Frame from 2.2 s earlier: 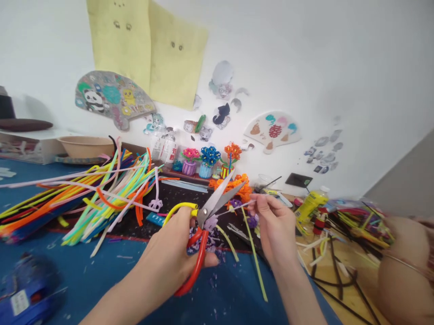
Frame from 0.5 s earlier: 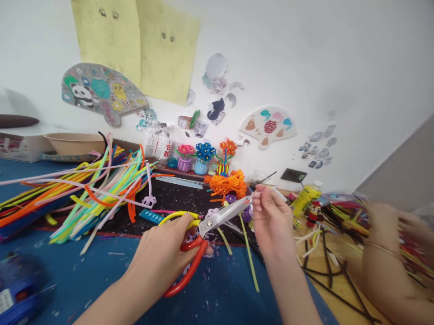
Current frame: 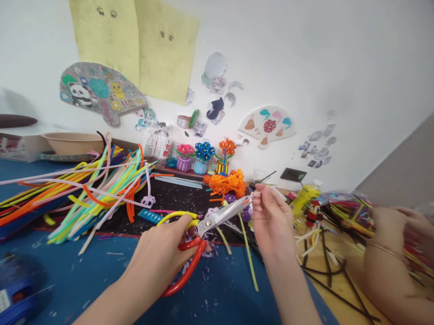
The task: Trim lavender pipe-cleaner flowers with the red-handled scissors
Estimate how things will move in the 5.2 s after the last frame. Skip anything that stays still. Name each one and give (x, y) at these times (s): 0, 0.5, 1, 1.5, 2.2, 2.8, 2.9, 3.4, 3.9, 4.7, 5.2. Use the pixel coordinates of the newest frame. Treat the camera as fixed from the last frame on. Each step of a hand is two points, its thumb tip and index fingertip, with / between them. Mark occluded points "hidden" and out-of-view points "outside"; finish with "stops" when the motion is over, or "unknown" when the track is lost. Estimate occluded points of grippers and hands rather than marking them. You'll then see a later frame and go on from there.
lavender pipe-cleaner flower: (212, 213) (213, 212) (214, 225) (218, 225) (213, 212) (216, 215) (217, 215) (216, 214) (217, 214) (209, 209) (212, 214)
left hand: (200, 242)/(191, 236) (201, 241)/(187, 243) (203, 240)/(182, 247) (202, 242)/(186, 244) (203, 244)/(184, 248) (204, 248)/(188, 250) (206, 248)/(188, 251) (208, 250)/(188, 253) (207, 250)/(184, 253) (200, 242)/(190, 241) (206, 245)/(191, 247)

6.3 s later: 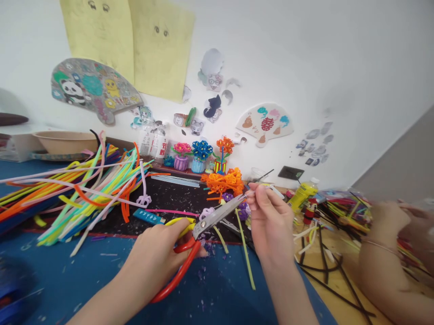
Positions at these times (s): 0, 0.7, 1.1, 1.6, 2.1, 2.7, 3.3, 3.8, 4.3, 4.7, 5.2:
red and yellow handled scissors: (199, 228) (201, 231) (201, 230) (200, 231) (199, 230) (196, 225) (196, 228) (185, 213) (195, 224) stops
lavender pipe-cleaner flower: (207, 214) (215, 230) (208, 215) (210, 219) (212, 226) (208, 225) (203, 218) (199, 219) (198, 228) (198, 224) (196, 219)
left hand: (197, 245)/(183, 249) (200, 250)/(183, 252) (198, 248)/(185, 251) (201, 250)/(184, 254) (202, 249)/(183, 252) (198, 243)/(180, 250) (199, 245)/(178, 252) (191, 232)/(178, 231) (196, 242)/(183, 244) (197, 240)/(178, 248) (198, 239)/(179, 249)
right hand: (257, 188)/(255, 188) (258, 187)/(257, 187) (259, 187)/(258, 188) (258, 188)/(257, 188) (252, 188)/(242, 182) (222, 208)/(219, 207) (221, 211)/(217, 214) (214, 207)/(213, 211) (209, 214)/(207, 218) stops

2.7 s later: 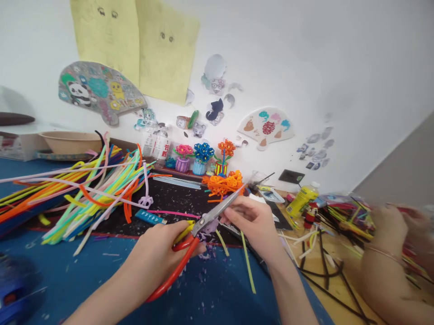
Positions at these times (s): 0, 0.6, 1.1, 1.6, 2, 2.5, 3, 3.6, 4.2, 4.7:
red and yellow handled scissors: (198, 227) (198, 229) (187, 214) (197, 225) (197, 225) (196, 225) (196, 226) (196, 229) (191, 219) (200, 230)
lavender pipe-cleaner flower: (210, 227) (206, 219) (201, 220) (201, 230) (200, 225) (198, 220) (206, 232) (205, 239) (192, 210) (197, 217)
left hand: (200, 244)/(182, 251) (200, 246)/(180, 253) (193, 233)/(180, 232) (198, 243)/(185, 245) (199, 241)/(180, 249) (199, 241)/(180, 250) (198, 242)/(177, 251) (199, 245)/(179, 252) (194, 237)/(182, 236) (200, 242)/(188, 242)
right hand: (224, 210)/(221, 209) (223, 212)/(219, 216) (216, 209)/(215, 212) (211, 216)/(209, 219) (214, 217)/(210, 223) (214, 216)/(210, 222) (220, 209)/(216, 217) (222, 216)/(220, 219) (219, 205)/(215, 207) (225, 207)/(222, 218)

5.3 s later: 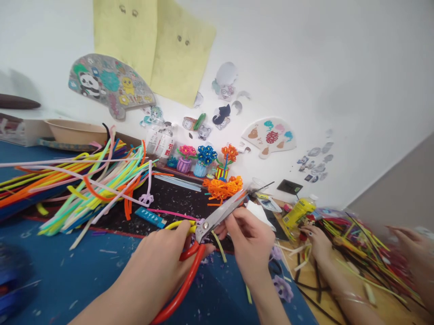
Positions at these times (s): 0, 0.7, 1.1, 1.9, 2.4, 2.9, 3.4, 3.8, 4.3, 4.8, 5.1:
red and yellow handled scissors: (202, 232) (202, 238) (197, 224) (200, 231) (200, 231) (200, 231) (196, 223) (198, 225) (199, 229) stops
lavender pipe-cleaner flower: (203, 224) (206, 242) (200, 233) (200, 214) (198, 216) (202, 235) (204, 230) (203, 231) (203, 227) stops
left hand: (199, 243)/(188, 247) (211, 253)/(191, 262) (198, 243)/(183, 244) (202, 245)/(185, 245) (201, 246)/(183, 250) (198, 246)/(184, 248) (196, 240)/(179, 243) (198, 241)/(184, 244) (202, 247)/(181, 252) (201, 248)/(180, 254) (202, 248)/(179, 255)
right hand: (226, 216)/(221, 227) (220, 231)/(217, 236) (219, 222)/(217, 227) (226, 220)/(223, 231) (224, 218)/(218, 229) (223, 218)/(219, 229) (226, 215)/(221, 224) stops

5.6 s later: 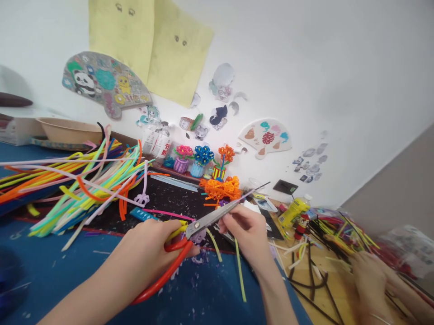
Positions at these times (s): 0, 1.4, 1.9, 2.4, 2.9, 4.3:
red and yellow handled scissors: (192, 229) (193, 231) (192, 232) (188, 222) (194, 232) (184, 218)
left hand: (194, 245)/(172, 252) (193, 247)/(179, 252) (191, 246)/(173, 257) (187, 239)/(179, 239) (192, 246)/(180, 252) (185, 233)/(170, 239)
right hand: (223, 214)/(221, 222) (219, 215)/(214, 225) (219, 216)/(213, 226) (219, 214)/(214, 220) (216, 217)/(213, 231) (218, 215)/(212, 222)

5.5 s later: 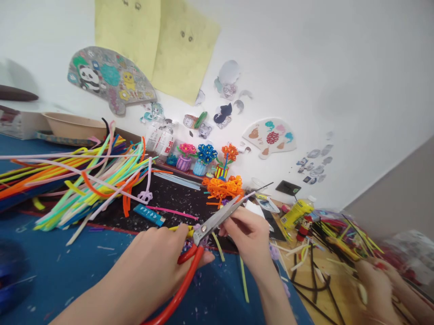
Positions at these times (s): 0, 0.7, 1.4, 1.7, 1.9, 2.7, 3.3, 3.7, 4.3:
red and yellow handled scissors: (199, 234) (198, 235) (194, 220) (196, 227) (195, 227) (204, 237) (201, 235) stops
lavender pipe-cleaner flower: (203, 240) (202, 240) (201, 231) (195, 222) (196, 218) (197, 217) (197, 220) (198, 225) (200, 236)
left hand: (204, 250)/(183, 254) (201, 250)/(182, 250) (192, 242)/(183, 234) (198, 245)/(181, 232) (199, 247)/(181, 235) (206, 262)/(189, 254) (202, 255)/(186, 251) (202, 255)/(187, 251) (201, 250)/(182, 250)
right hand: (224, 216)/(221, 234) (224, 216)/(222, 233) (227, 214)/(221, 223) (227, 216)/(222, 230) (229, 215)/(223, 228) (228, 215)/(220, 220) (225, 219)/(219, 235) stops

